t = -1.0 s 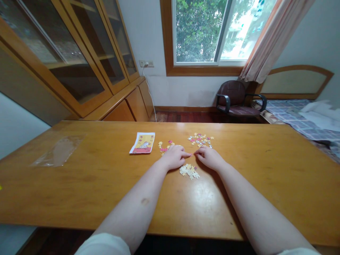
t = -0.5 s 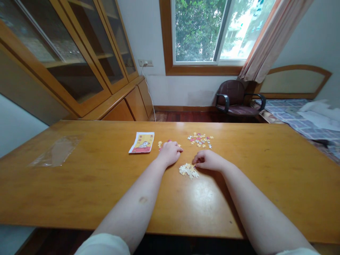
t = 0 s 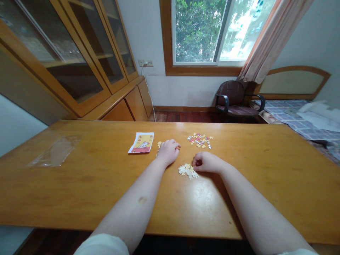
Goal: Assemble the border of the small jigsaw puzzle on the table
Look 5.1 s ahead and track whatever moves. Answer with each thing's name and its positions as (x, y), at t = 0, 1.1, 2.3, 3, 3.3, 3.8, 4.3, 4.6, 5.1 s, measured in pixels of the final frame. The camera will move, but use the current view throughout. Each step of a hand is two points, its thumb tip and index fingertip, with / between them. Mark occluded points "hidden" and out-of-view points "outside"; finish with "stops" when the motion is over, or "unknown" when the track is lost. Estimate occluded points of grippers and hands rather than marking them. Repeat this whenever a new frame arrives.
left hand: (177, 148)/(180, 148) (179, 151)/(183, 152) (179, 152)/(184, 151) (175, 149)/(179, 151) (176, 149)/(179, 151) (177, 149)/(182, 149) (177, 150)/(183, 149) (180, 153)/(185, 154) (175, 149)/(178, 152)
right hand: (196, 169)/(194, 168) (193, 161)/(190, 162) (191, 157)/(193, 158) (193, 155)/(192, 155) (191, 158)/(190, 159) (189, 164)/(188, 163) (191, 158)/(187, 158) (194, 161)/(190, 162) (195, 160)/(189, 161)

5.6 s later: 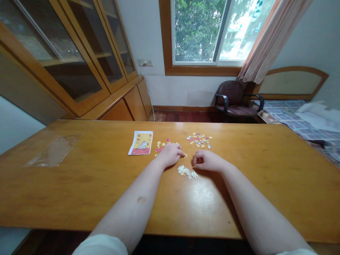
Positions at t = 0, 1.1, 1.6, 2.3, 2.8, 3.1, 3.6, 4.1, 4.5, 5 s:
left hand: (180, 154)/(185, 156) (174, 147)/(179, 148) (174, 147)/(179, 148) (175, 148)/(179, 148) (178, 153)/(183, 155) (176, 151)/(180, 154) (175, 148)/(180, 150) (176, 149)/(181, 151) (178, 151)/(183, 153) (175, 149)/(181, 150)
right hand: (196, 166)/(194, 166) (195, 156)/(193, 158) (196, 178)/(192, 170) (189, 157)/(186, 158) (207, 142)/(213, 136) (200, 147)/(201, 138) (182, 169)/(181, 168) (188, 159)/(185, 158) (188, 173)/(187, 168) (190, 159)/(188, 159)

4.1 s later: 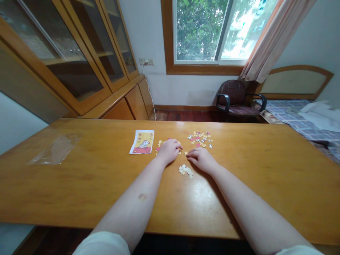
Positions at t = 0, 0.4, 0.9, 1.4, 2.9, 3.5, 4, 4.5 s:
right hand: (189, 158)/(186, 158) (189, 172)/(188, 167) (191, 158)/(189, 159) (193, 157)/(192, 157) (191, 159)/(187, 153) (186, 170)/(183, 168) (195, 156)/(195, 157) (195, 156)/(193, 155)

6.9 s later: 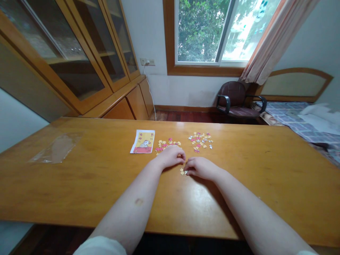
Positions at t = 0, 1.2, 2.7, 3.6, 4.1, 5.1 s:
larger pile of yellow and pink puzzle pieces: (168, 145) (168, 145) (181, 150) (190, 162) (179, 166) (187, 169)
left hand: (184, 162)/(184, 162) (179, 145)/(178, 150) (186, 153)/(184, 142) (195, 166)/(195, 149) (156, 155)/(153, 144) (191, 152)/(187, 136)
right hand: (188, 174)/(184, 173) (182, 174)/(178, 173) (204, 148)/(211, 139) (199, 150)/(199, 140) (180, 172)/(177, 155) (199, 151)/(204, 134)

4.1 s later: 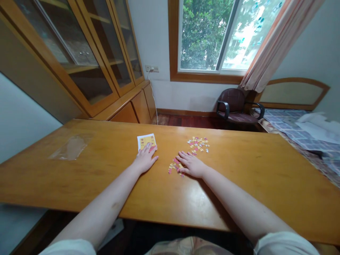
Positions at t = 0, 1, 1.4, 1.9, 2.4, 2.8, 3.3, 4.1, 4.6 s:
larger pile of yellow and pink puzzle pieces: (178, 167) (185, 170) stops
smaller pile of yellow and pink puzzle pieces: (198, 144) (196, 144) (188, 142) (183, 141) (183, 142) (183, 141) (185, 138) stops
left hand: (157, 156)/(156, 147) (190, 155)/(187, 140) (189, 150)/(187, 136) (185, 146)/(180, 133) (186, 143)/(184, 135) (183, 150)/(183, 135) (186, 142)/(185, 134) (183, 142)/(184, 135) (182, 141)/(182, 137)
right hand: (178, 172)/(176, 157) (197, 155)/(203, 138) (188, 149)/(189, 137) (183, 150)/(186, 136) (180, 147)/(183, 135) (183, 148)/(186, 135) (184, 141)/(185, 134) (184, 140)/(184, 139) (185, 139)/(185, 140)

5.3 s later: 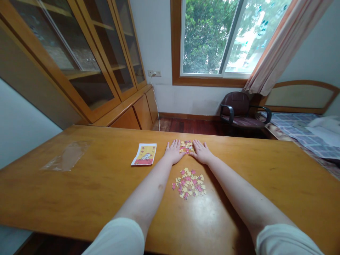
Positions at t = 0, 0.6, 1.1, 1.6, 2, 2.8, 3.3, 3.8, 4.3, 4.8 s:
puzzle reference picture card: (144, 154) (144, 154) (150, 155) stops
left hand: (186, 152)/(181, 141) (168, 148)/(172, 145) (156, 159)/(156, 149) (157, 159)/(147, 145) (154, 155)/(146, 144) (151, 162)/(148, 147) (174, 172)/(177, 169) (191, 191)/(182, 167) (191, 187)/(187, 163) (185, 176)/(187, 173)
right hand: (189, 152)/(192, 141) (197, 159)/(199, 147) (202, 159)/(203, 150) (201, 164)/(202, 156) (202, 164)/(202, 155) (202, 164)/(202, 155) (201, 165)/(201, 157) (190, 189)/(190, 166) (188, 179)/(187, 163) (194, 172)/(190, 168)

